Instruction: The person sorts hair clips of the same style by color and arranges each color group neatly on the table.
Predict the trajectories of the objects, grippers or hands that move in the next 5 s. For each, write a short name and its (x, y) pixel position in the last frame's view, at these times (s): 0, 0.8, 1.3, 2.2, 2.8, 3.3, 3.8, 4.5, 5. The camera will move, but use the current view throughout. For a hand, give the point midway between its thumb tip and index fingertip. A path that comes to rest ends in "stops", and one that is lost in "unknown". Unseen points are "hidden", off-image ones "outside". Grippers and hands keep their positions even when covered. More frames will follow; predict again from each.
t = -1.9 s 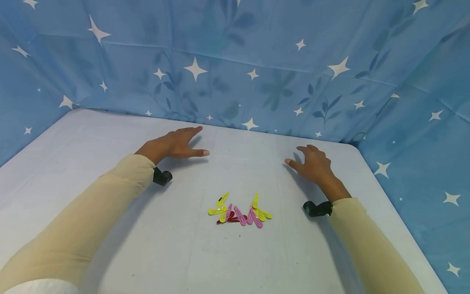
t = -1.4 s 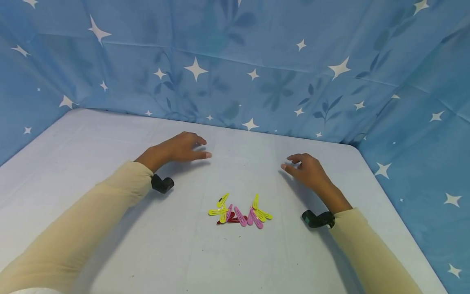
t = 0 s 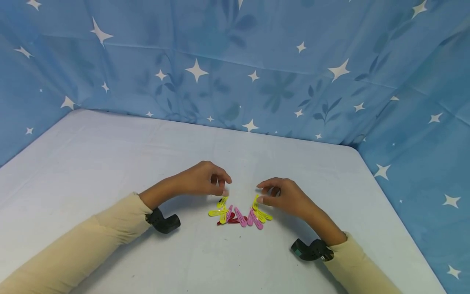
yellow hair clip: (222, 201) (225, 199) (225, 197) (223, 186) (225, 190) (228, 191) (228, 188) (228, 173) (231, 164)
yellow hair clip: (256, 203) (256, 201) (257, 200) (257, 198) (257, 198) (259, 196) (255, 188) (253, 172) (252, 165)
left hand: (232, 190) (231, 201) (229, 200) (230, 191) (230, 189) (232, 183) (234, 179) (234, 165) (237, 157)
right hand: (262, 196) (259, 201) (260, 203) (260, 201) (259, 199) (258, 192) (257, 184) (256, 167) (254, 160)

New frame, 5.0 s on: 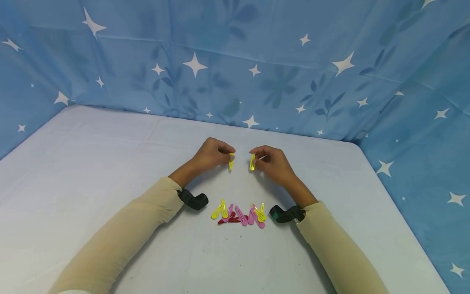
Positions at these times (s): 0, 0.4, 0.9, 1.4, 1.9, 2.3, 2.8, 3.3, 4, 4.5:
yellow hair clip: (231, 162) (229, 158) (231, 154) stops
yellow hair clip: (253, 163) (251, 159) (244, 156) (240, 154) stops
right hand: (255, 158) (256, 154) (247, 151) (245, 150) (245, 149) (245, 148) (245, 150) (249, 160) (228, 194) (222, 204)

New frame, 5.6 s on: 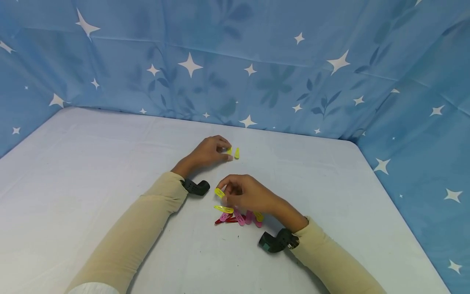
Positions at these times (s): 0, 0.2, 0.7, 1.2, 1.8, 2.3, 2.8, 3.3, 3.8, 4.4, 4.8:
yellow hair clip: (220, 194) (224, 192) (235, 180) (241, 177) (251, 163) (247, 155) stops
right hand: (225, 198) (228, 195) (236, 180) (242, 174) (253, 159) (252, 149) (250, 149) (249, 149) (249, 148) (250, 146) (242, 154)

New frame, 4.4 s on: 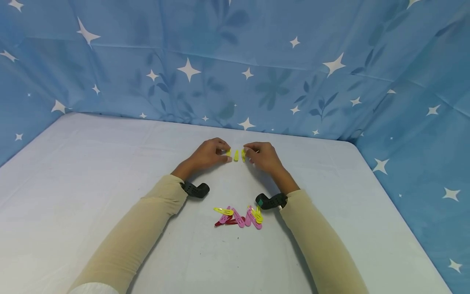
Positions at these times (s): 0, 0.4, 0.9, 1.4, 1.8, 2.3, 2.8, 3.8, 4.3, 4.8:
yellow hair clip: (224, 212) (224, 212) (224, 212) (224, 212) (224, 212) (224, 212) (224, 212) (224, 208) (227, 201) (233, 194)
right hand: (249, 148) (241, 156) (238, 169) (232, 185) (229, 196) (225, 204) (224, 207) (228, 207) (228, 198) (233, 191)

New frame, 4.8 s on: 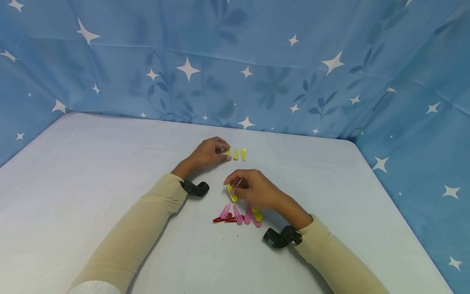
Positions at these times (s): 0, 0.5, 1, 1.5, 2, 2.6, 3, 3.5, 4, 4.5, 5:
yellow hair clip: (232, 193) (240, 186) (243, 178) (251, 164) (252, 157) stops
right hand: (232, 189) (241, 181) (244, 173) (255, 159) (255, 151) (254, 151) (255, 151) (257, 149) (259, 160) (255, 173) (255, 192)

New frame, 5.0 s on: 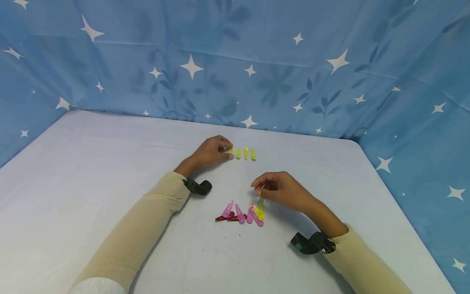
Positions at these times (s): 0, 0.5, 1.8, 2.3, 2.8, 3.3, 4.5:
yellow hair clip: (258, 212) (258, 212) (261, 204) (264, 199) (267, 192) (269, 182) (262, 158)
right hand: (258, 192) (263, 205) (262, 207) (264, 198) (268, 189) (269, 178) (266, 153)

